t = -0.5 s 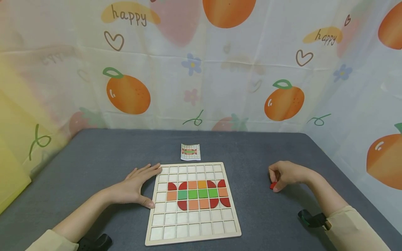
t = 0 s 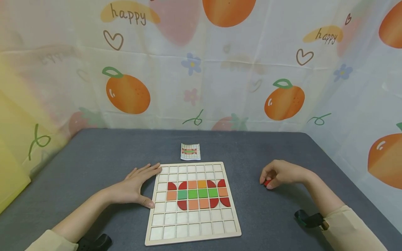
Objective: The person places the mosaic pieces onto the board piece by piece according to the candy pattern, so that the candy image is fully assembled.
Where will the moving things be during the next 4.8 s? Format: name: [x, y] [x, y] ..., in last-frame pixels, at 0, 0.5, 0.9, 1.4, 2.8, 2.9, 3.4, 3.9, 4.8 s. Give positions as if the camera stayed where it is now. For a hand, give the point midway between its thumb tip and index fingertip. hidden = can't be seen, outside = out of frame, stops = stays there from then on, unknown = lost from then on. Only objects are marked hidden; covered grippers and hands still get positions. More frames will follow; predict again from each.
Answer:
red quarter-circle mosaic piece: [267, 183] [251, 181] [242, 180] [232, 179] [174, 189] [173, 195] [171, 205] stops
right hand: [260, 185] [245, 185] [235, 183] [226, 181] [172, 189] [169, 193] [168, 203] [169, 204] [202, 156]

